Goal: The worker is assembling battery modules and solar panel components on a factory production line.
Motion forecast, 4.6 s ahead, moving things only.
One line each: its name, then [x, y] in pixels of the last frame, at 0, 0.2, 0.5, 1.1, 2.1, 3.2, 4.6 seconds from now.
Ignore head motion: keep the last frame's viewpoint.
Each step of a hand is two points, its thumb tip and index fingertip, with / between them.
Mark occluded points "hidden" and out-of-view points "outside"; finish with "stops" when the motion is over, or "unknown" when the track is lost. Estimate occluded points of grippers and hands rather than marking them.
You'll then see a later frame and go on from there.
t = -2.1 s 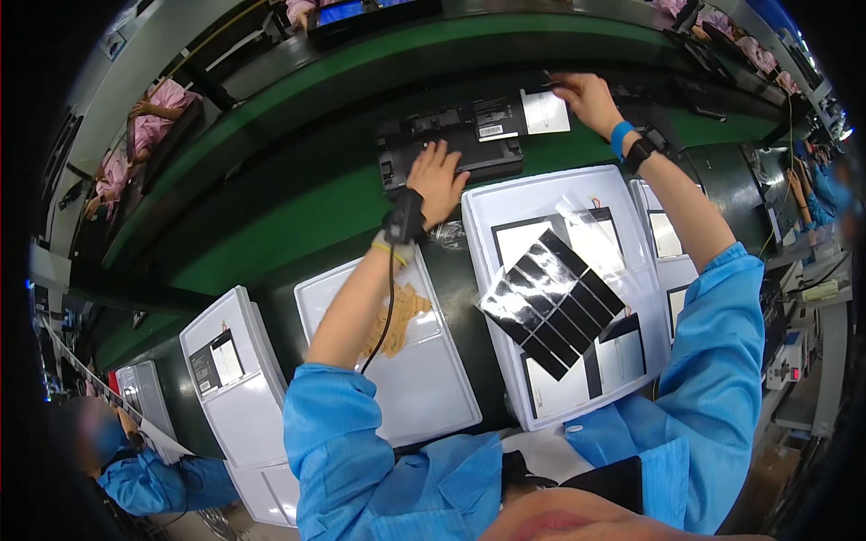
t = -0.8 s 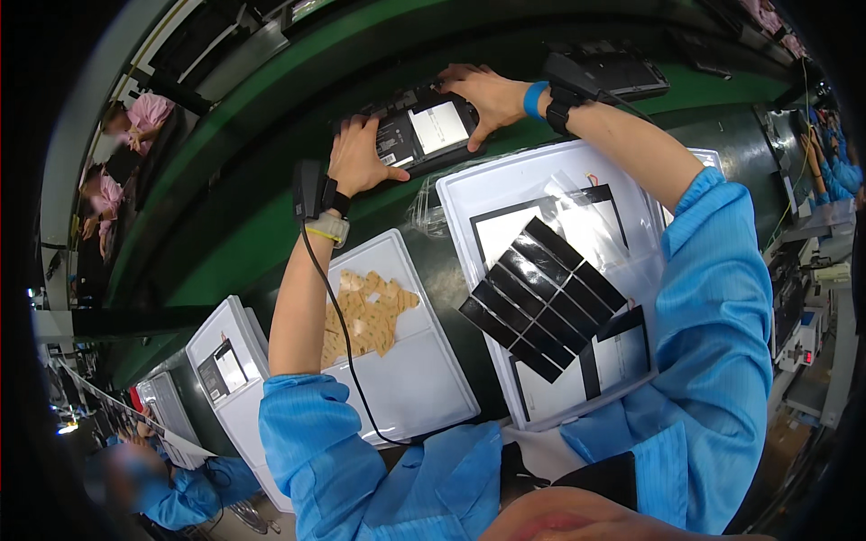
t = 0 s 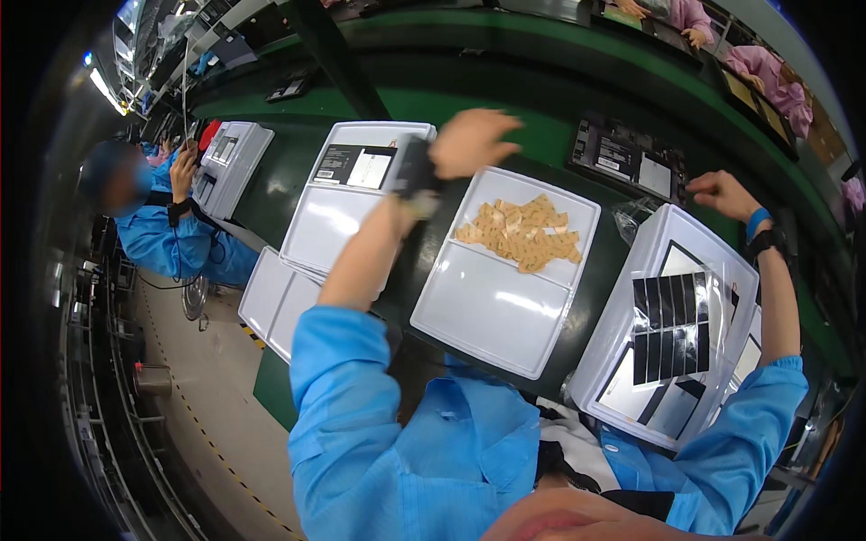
flat black battery with white label: [353, 166] [344, 173] [358, 148] [589, 161] [589, 184] [540, 172] [461, 181]
tan adhesive backing strips: hidden hidden hidden hidden [614, 167] [557, 181] [568, 189]
left hand: [507, 154]/[509, 125] [350, 184]/[346, 143] [358, 156]/[339, 127] [549, 128]/[538, 109] [578, 175]/[565, 140] [522, 117]/[531, 109] [388, 124]/[435, 105]
right hand: [700, 203]/[690, 191] [716, 180]/[708, 168] [762, 155]/[755, 137] [642, 155]/[638, 134] [624, 179]/[621, 165] [558, 227]/[559, 212] [587, 199]/[581, 188]

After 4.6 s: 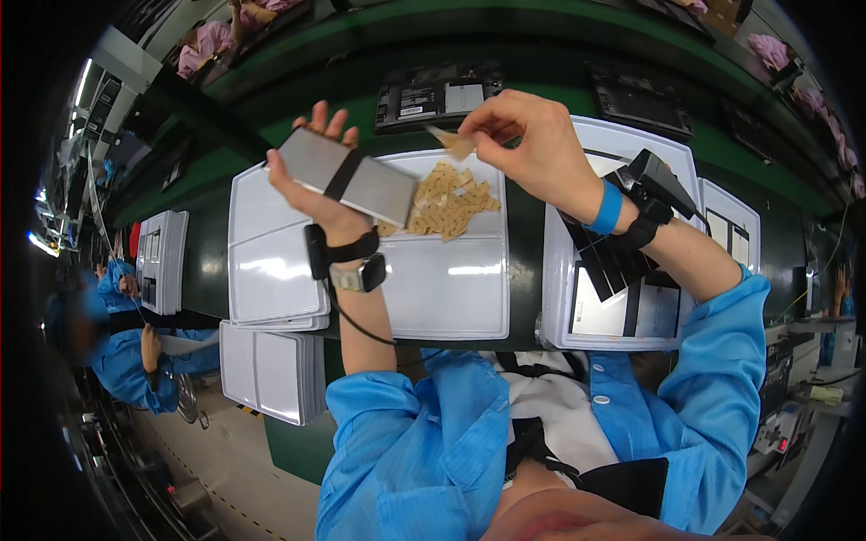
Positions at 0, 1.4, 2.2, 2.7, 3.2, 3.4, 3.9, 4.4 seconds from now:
flat black battery with white label: [345, 176] [628, 57] [621, 86] [586, 89] [579, 92] [576, 94] [563, 96] [534, 94]
black tablet housing: [643, 103] [609, 79] [577, 96] [573, 92] [565, 92] [563, 93] [552, 91] [531, 89]
left hand: [269, 154]/[307, 119] [636, 90]/[642, 20] [581, 119]/[591, 95] [563, 105]/[561, 63] [544, 119]/[547, 67] [543, 120]/[544, 69] [543, 117]/[526, 77] [505, 117]/[498, 88]
right hand: [474, 142]/[465, 134] [634, 66]/[644, 41] [647, 94]/[653, 77] [602, 97]/[605, 80] [596, 120]/[597, 79] [595, 128]/[594, 79] [598, 129]/[588, 109] [592, 120]/[567, 108]

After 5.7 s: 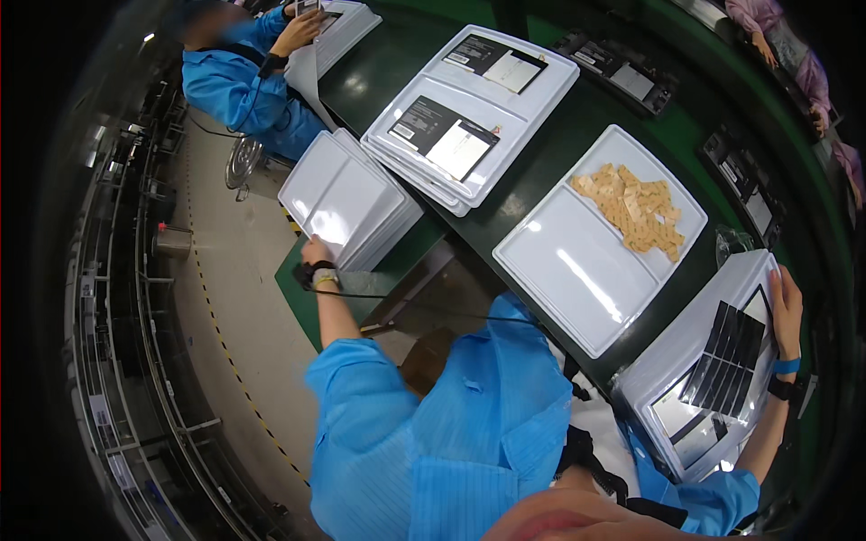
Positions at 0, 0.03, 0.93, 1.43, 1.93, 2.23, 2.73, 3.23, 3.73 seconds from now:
flat black battery with white label: [444, 138] [444, 138] [444, 138] [446, 104] [692, 190] [693, 178] [687, 176] [668, 167] [627, 135]
white two-compartment plastic tray: [336, 195] [331, 195] [348, 191] [377, 206] stops
tan adhesive backing strips: hidden hidden hidden hidden hidden [773, 238] [751, 204] [728, 218] [718, 223]
left hand: [304, 227]/[309, 235] [312, 228]/[316, 236] [318, 214]/[311, 216] [451, 124]/[440, 86] [726, 192]/[723, 155] [737, 183]/[734, 158] [738, 214]/[734, 175] [710, 176]/[714, 163] [650, 126]/[690, 128]
right hand: [776, 276]/[774, 268] [776, 276]/[774, 268] [786, 272]/[775, 266] [830, 307]/[819, 283] [785, 259]/[790, 236] [780, 259]/[782, 244] [769, 235]/[769, 224] [743, 231]/[745, 223] [736, 232]/[738, 224]

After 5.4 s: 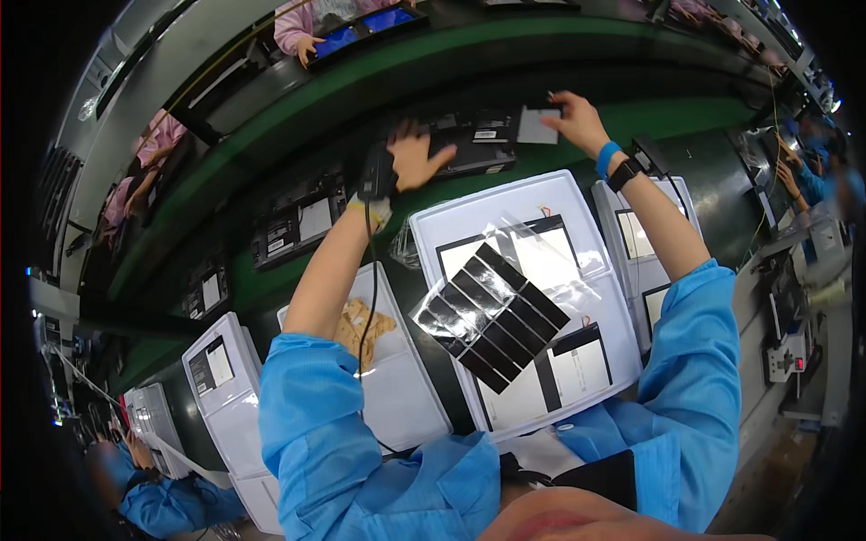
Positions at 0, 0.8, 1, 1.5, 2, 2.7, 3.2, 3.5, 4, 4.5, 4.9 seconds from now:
flat black battery with white label: [517, 126] [446, 146] [439, 151] [433, 164] [442, 226] stops
black tablet housing: [453, 145] [441, 146] [434, 150] [427, 161] [436, 216] stops
clear sheet of black tape strips: [490, 316] [490, 316] [490, 316] [490, 316] [490, 316] [519, 278] [443, 250] [456, 256] [504, 297] [518, 286] [520, 297]
white plastic tray holding two batteries: [525, 300] [525, 300] [525, 300] [525, 300] [525, 300] [525, 300] [600, 305] [743, 324] [665, 256] [646, 246] [652, 256]
left hand: [455, 163]/[436, 124] [428, 187]/[407, 131] [425, 191]/[410, 135] [424, 189]/[396, 140] [391, 192]/[376, 170] [468, 225]/[470, 206] [352, 227]/[362, 202] [368, 222]/[382, 194] [462, 249]/[466, 239] [476, 246]/[473, 251] [474, 248]/[467, 267]
right hand: [541, 121]/[548, 99] [465, 140]/[467, 124] [470, 164]/[462, 126] [468, 182]/[454, 130] [505, 136]/[507, 114] [612, 271]/[621, 252] [697, 277]/[687, 218] [811, 320]/[803, 265] [717, 246]/[713, 223] [694, 238]/[695, 224] [700, 240]/[707, 226]

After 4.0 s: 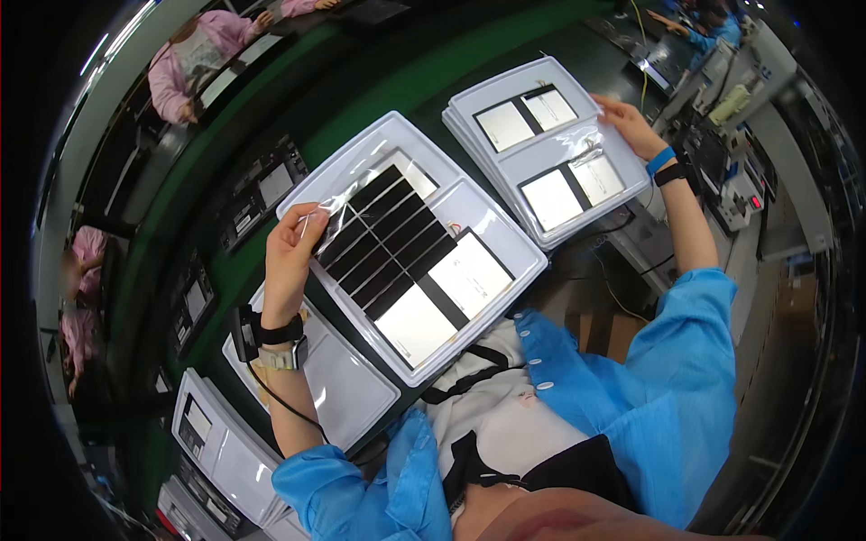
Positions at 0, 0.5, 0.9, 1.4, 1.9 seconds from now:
clear sheet of black tape strips: [383, 243] [389, 227] [387, 234] [408, 268] [410, 269]
white plastic tray holding two batteries: [548, 149] [532, 152] [537, 156] [531, 144] [531, 144]
left hand: [320, 215]/[325, 207] [329, 207]/[332, 213] [321, 207]/[327, 227] [352, 235]/[319, 207] [404, 231]/[385, 217]
right hand: [599, 118]/[587, 101] [578, 125]/[574, 113] [581, 121]/[583, 107] [425, 220]/[407, 170] [423, 198]/[394, 158]

